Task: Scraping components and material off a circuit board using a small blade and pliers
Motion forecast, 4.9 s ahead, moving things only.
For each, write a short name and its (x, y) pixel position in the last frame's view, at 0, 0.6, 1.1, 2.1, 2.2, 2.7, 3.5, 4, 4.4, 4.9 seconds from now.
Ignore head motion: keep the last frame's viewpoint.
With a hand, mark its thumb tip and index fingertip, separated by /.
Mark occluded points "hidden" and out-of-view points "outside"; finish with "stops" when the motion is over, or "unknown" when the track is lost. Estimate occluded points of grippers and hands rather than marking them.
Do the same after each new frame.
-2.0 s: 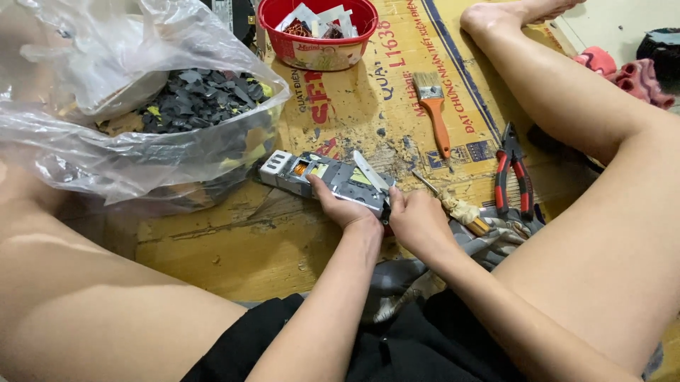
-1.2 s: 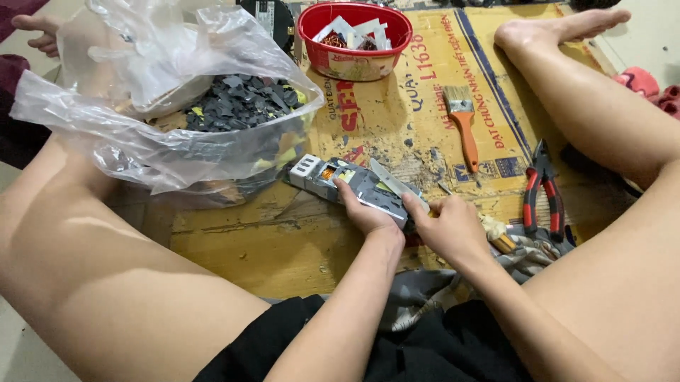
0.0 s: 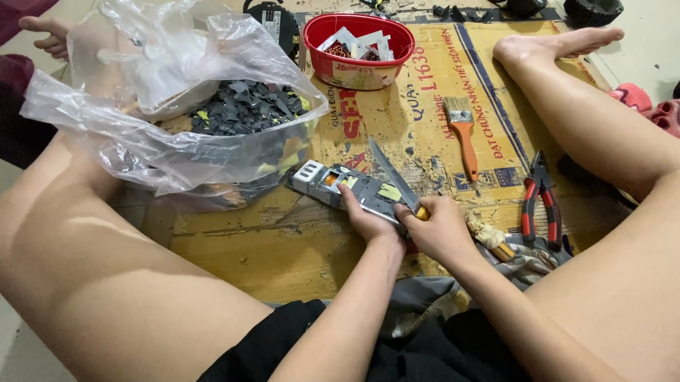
small knife with yellow handle: (413, 203) (438, 179) (426, 224) (421, 224) (416, 224) (412, 218) (408, 222) (409, 221) (413, 220) (449, 196)
right hand: (399, 214)/(409, 231) (418, 172)/(416, 184) (400, 216)/(410, 236) (427, 216)/(422, 241) (419, 218)/(421, 246) (421, 211)/(429, 252) (412, 218)/(423, 258) (403, 212)/(431, 247) (408, 214)/(432, 250) (434, 202)/(447, 223)

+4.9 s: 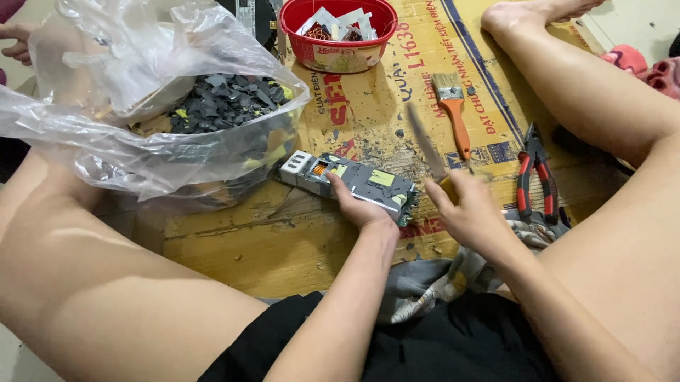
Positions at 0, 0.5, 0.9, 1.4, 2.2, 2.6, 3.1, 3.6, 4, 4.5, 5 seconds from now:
small knife with yellow handle: (441, 176) (408, 224) (400, 235) (398, 234) (385, 209) (405, 226) (397, 238) (391, 240) (396, 231) (393, 228) (388, 226)
left hand: (323, 168)/(340, 161) (303, 187)/(336, 161) (293, 186)/(334, 166) stops
right hand: (426, 184)/(440, 204) (422, 228)/(407, 226) (412, 240)/(405, 195) (405, 238)/(395, 201) (392, 207)/(383, 200) (414, 232)/(407, 197) (405, 243)/(400, 211) (400, 249)/(392, 211) (394, 237)/(385, 204) (391, 233)/(382, 198) (386, 233)/(376, 212)

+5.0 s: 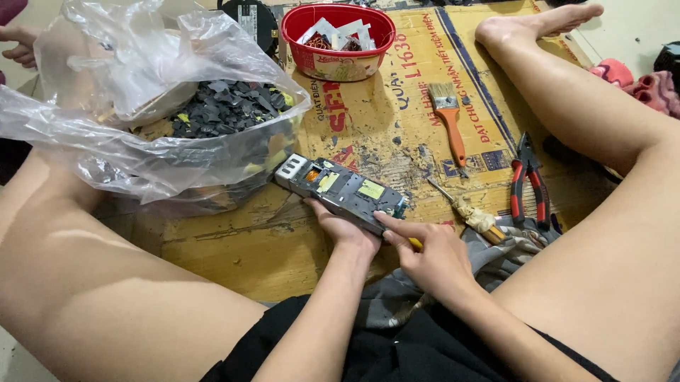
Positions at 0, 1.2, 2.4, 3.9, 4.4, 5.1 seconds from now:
small knife with yellow handle: (391, 231) (406, 215) (407, 221) (400, 206) (432, 210) (408, 223)
right hand: (390, 238)/(379, 218) (405, 221)/(397, 189) (410, 223)/(398, 197) (406, 213)/(398, 202) (428, 205)/(421, 181) (410, 224)/(400, 192)

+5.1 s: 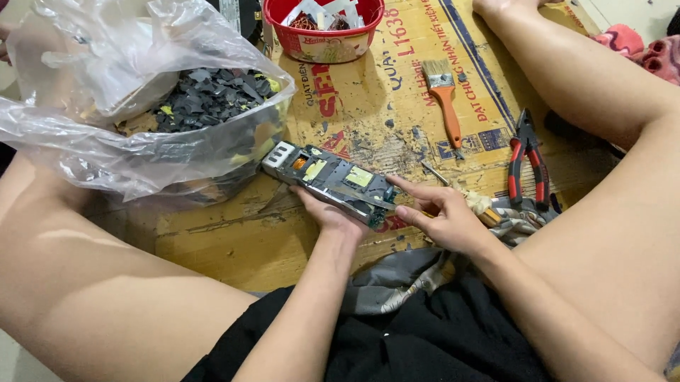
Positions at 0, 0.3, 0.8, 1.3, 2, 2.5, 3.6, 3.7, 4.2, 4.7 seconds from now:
gray-coated circuit board: (329, 181) (328, 182) (329, 182) (330, 184) (331, 182) (329, 182) (330, 186) (330, 185) (330, 184) (358, 202)
small knife with yellow handle: (397, 209) (396, 208) (393, 206) (389, 203) (421, 161) (416, 191) (395, 207) (394, 206) (398, 202) (429, 137)
left hand: (294, 178)/(329, 153) (293, 178)/(329, 155) (295, 177)/(332, 154) (304, 173)/(343, 151) (295, 177)/(335, 156) (296, 178)/(336, 157) (299, 175)/(341, 157) (299, 174)/(341, 157) (304, 170)/(346, 157) (314, 187)/(358, 178)
right hand: (400, 210)/(389, 177) (397, 208)/(386, 176) (393, 207)/(383, 175) (391, 201)/(379, 187) (419, 163)/(408, 149) (416, 194)/(406, 186) (401, 212)/(398, 178) (399, 212)/(393, 181) (399, 210)/(392, 183) (425, 142)/(420, 128)

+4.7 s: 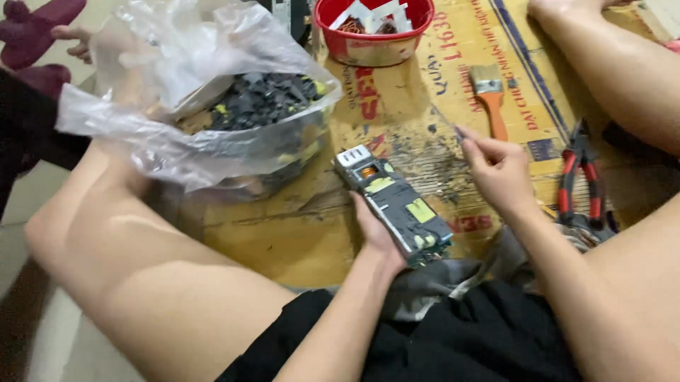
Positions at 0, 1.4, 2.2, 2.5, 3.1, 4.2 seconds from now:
gray-coated circuit board: (392, 205) (381, 170) (394, 161) stops
small knife with yellow handle: (470, 141) (431, 212) (430, 215) (428, 214) (424, 213) (416, 202)
left hand: (348, 188)/(393, 181) (352, 155)/(388, 178) (364, 161)/(397, 161) (365, 160)/(395, 158) (367, 158)/(395, 163) (363, 162)/(392, 173)
right hand: (465, 146)/(460, 131) (428, 214)/(418, 181) (430, 220)/(422, 178) (429, 220)/(421, 176) (422, 216)/(411, 180) (417, 204)/(410, 186)

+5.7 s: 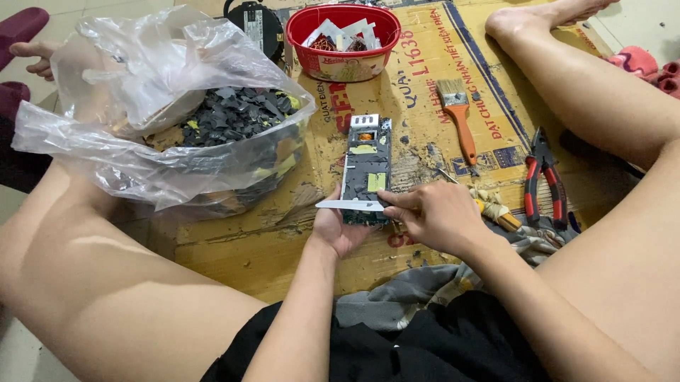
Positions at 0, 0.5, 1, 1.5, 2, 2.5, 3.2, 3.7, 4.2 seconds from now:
small knife with yellow handle: (387, 207) (387, 204) (382, 201) (422, 145) (403, 209) (403, 213) (394, 208) (386, 207) (381, 205)
right hand: (389, 208)/(386, 199) (390, 201)/(391, 200) (385, 199)/(383, 193) (415, 133)/(411, 148) (400, 209)/(392, 171) (401, 211)/(389, 177) (391, 208)/(378, 180) (386, 210)/(373, 195) (383, 205)/(369, 197)

